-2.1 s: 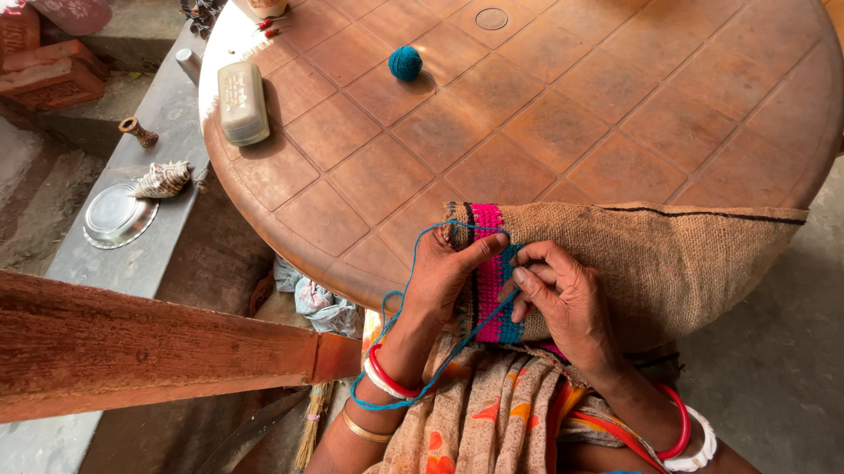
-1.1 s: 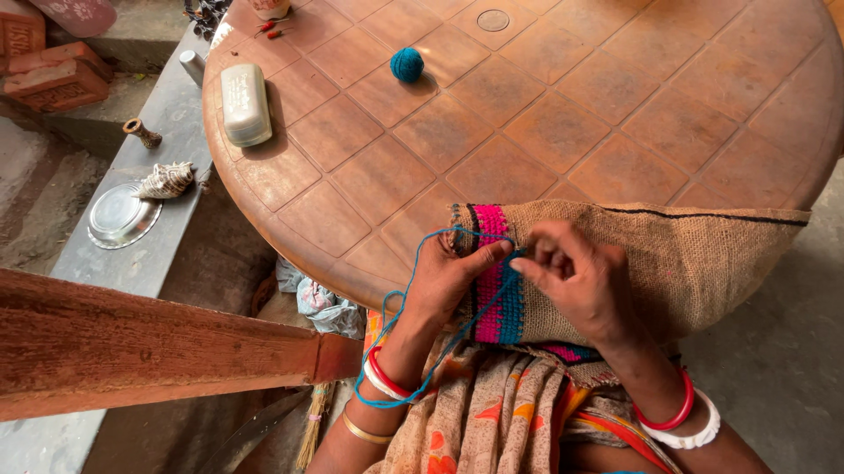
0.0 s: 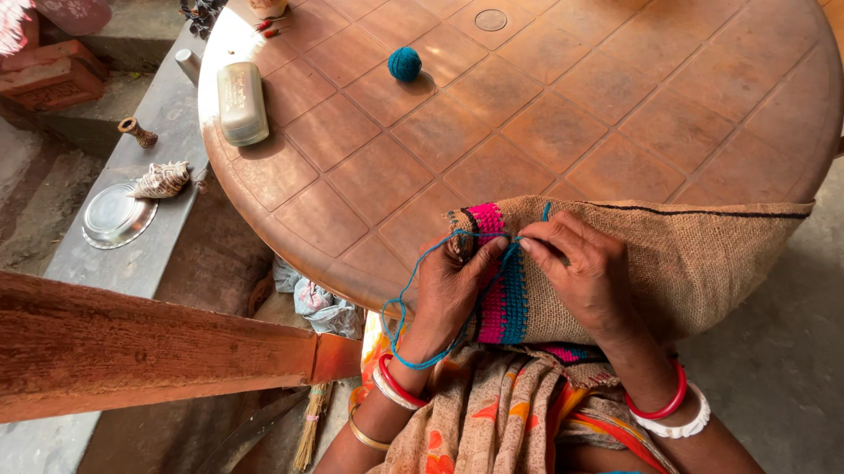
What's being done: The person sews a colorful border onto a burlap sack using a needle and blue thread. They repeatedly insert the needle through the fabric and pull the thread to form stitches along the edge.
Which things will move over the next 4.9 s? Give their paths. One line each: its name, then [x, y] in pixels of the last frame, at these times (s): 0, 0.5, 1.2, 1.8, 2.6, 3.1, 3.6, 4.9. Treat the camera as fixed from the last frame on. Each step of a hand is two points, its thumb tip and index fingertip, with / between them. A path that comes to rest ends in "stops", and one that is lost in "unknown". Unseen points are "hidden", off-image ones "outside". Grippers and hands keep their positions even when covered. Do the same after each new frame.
burlap sack with pink and blue border: [636, 270] [651, 271] [642, 273] [648, 271] [609, 271] [644, 272] [658, 274] [616, 277]
sewing needle: hidden hidden hidden hidden [653, 177] [621, 186] [592, 194] hidden
blue thread strand: [396, 309] [436, 283] [490, 261] [525, 235] [597, 200] [569, 202] [566, 205] [641, 241]
left hand: [501, 244]/[500, 241] [503, 241]/[492, 259] [503, 244]/[495, 252] [499, 244]/[500, 243] [503, 239]/[500, 235] [504, 239]/[502, 238] [499, 231]/[496, 248] [505, 235]/[503, 233]
right hand: [530, 240]/[533, 230] [558, 232]/[555, 218] [531, 249]/[534, 229] [550, 238]/[549, 224] [650, 195]/[651, 184] [537, 237]/[542, 230] [560, 226]/[564, 225] [766, 210]/[771, 204]

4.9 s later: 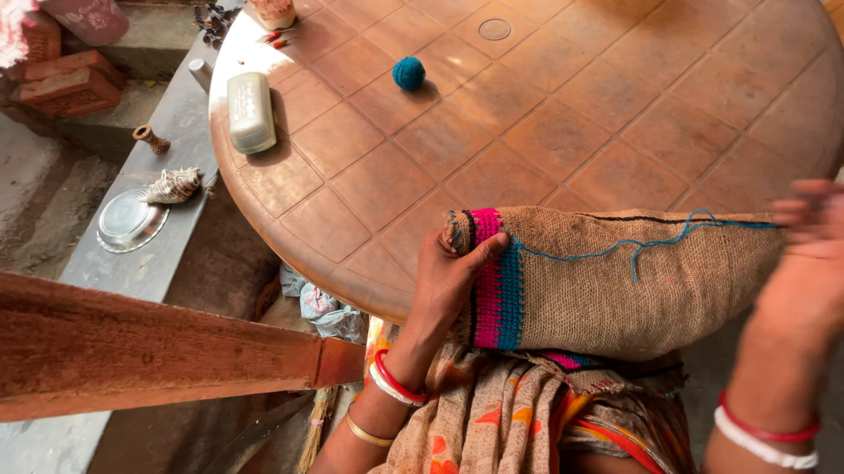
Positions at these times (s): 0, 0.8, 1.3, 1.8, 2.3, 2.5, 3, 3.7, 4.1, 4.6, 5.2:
burlap sack with pink and blue border: [613, 279] [627, 274] stops
blue thread strand: [640, 244] [663, 245] [665, 242] [663, 240] stops
right hand: [763, 212]/[768, 207] [527, 269]/[520, 268] [526, 265]/[519, 267] [525, 268]/[517, 267] [524, 265]/[516, 264] [520, 267]/[516, 263] [515, 274]/[514, 264] [509, 284]/[517, 260] [506, 272]/[520, 263] [516, 268]/[529, 254] [507, 276]/[515, 262]

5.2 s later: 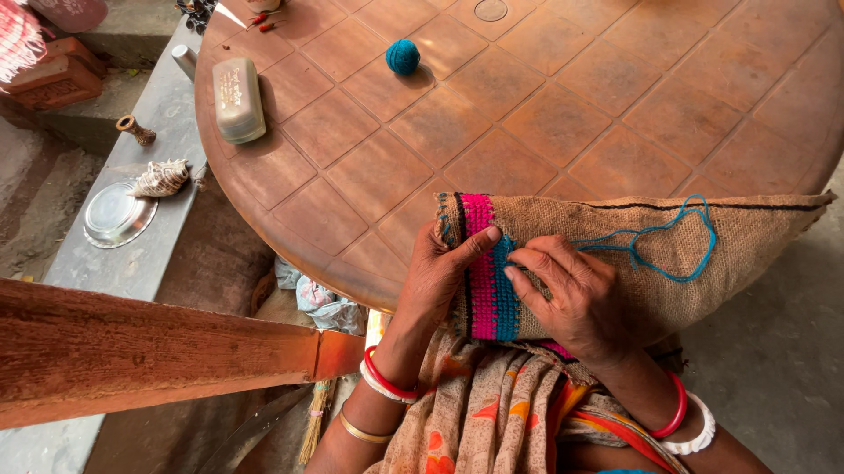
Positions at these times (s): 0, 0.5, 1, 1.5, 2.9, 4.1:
burlap sack with pink and blue border: [629, 267] [634, 267] [595, 268] [635, 271] [642, 269] [591, 271]
blue thread strand: [662, 234] [673, 235] [548, 216] [523, 231] [534, 201] [536, 199]
left hand: [492, 233]/[492, 226] [497, 237]/[497, 235] [504, 245]/[499, 233] stops
right hand: [508, 271]/[516, 256] [521, 250]/[530, 229] [623, 153]/[617, 156] [531, 231]/[523, 216] [539, 227]/[534, 210] [565, 203]/[570, 204]

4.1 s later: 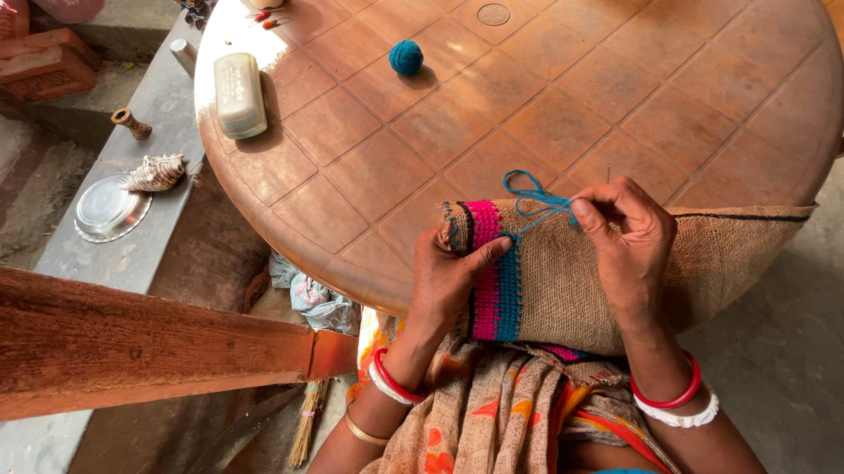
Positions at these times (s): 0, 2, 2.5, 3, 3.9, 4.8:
burlap sack with pink and blue border: [593, 273] [622, 273] [621, 269] [618, 269] [616, 267] [642, 273]
sewing needle: [608, 176] hidden [513, 260] [509, 260] [503, 255] [512, 228]
blue thread strand: [541, 200] hidden [605, 191] [600, 190] [595, 191] [603, 190]
left hand: [508, 242]/[502, 228] [485, 223]/[491, 228] [486, 222]/[491, 226] [482, 222]/[487, 226] [484, 224]/[489, 226] [514, 257]/[508, 237]

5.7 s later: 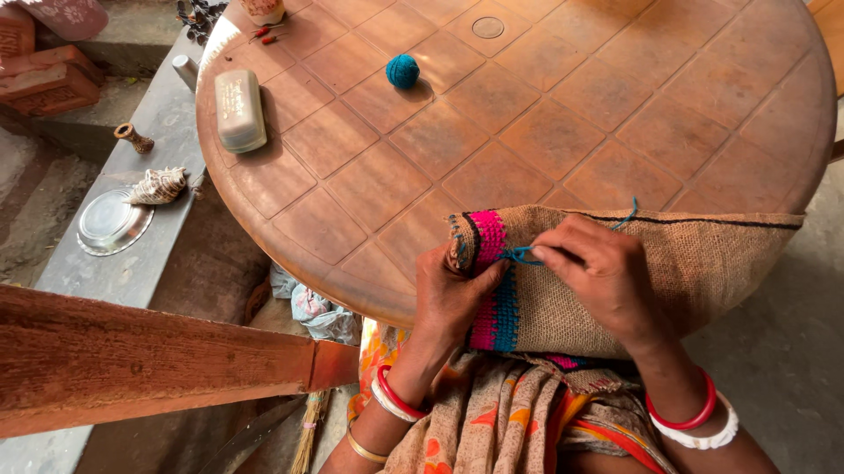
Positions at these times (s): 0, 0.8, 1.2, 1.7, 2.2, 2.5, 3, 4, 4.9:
burlap sack with pink and blue border: [653, 279] [652, 277] [654, 276] [603, 278] [611, 280] [640, 275] [614, 276] stops
sewing needle: hidden hidden hidden [624, 172] [564, 237] [532, 272] [505, 273] [501, 267] [497, 261]
blue thread strand: [524, 254] [540, 222] [537, 229] [570, 215] [582, 219] [562, 218] [567, 221] [563, 222] [556, 224]
left hand: [504, 262]/[500, 249] [504, 261]/[500, 249] [505, 262]/[500, 249] [505, 261]/[498, 250] [497, 250]/[497, 246] [486, 240]/[494, 240] stops
right hand: [543, 249]/[546, 240] [536, 250]/[537, 236] [552, 230]/[559, 227] [582, 202]/[592, 207] [677, 154]/[666, 139] [551, 266]/[548, 244] [514, 278]/[507, 275] [506, 274]/[503, 274] [501, 277]/[510, 254]

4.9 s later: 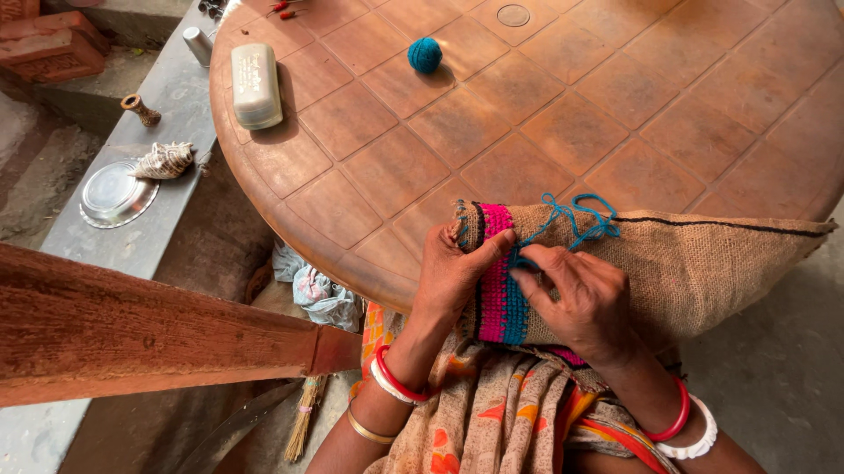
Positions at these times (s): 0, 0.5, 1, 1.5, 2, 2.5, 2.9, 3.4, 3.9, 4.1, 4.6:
burlap sack with pink and blue border: [638, 276] [668, 278] [617, 282] [601, 288] [614, 286] [612, 280] [623, 278] [630, 280] [631, 279] [628, 278] [639, 275]
sewing needle: [516, 252] hidden hidden hidden hidden hidden [642, 176] [719, 151] [621, 208] [590, 226] [526, 264]
blue thread strand: [580, 217] [604, 192] [566, 229] [555, 226] [546, 250] [553, 239] [567, 223] [636, 208] [676, 209] [612, 203] [615, 213]
left hand: [510, 234]/[511, 234] [522, 263]/[524, 245] [520, 257]/[521, 238] [516, 258]/[517, 242] [518, 258]/[517, 244] [518, 259]/[518, 241] [518, 257]/[518, 242] [518, 258]/[516, 245] [508, 234]/[515, 237] stops
right hand: [518, 268]/[530, 245] [578, 221]/[574, 215] [610, 241]/[594, 225] [573, 235]/[578, 231] [598, 242]/[596, 225] [575, 234]/[583, 227] [606, 204]/[614, 209] [675, 170]/[670, 181] [831, 174]/[837, 137] [639, 235]/[655, 198] [532, 270]/[526, 269]

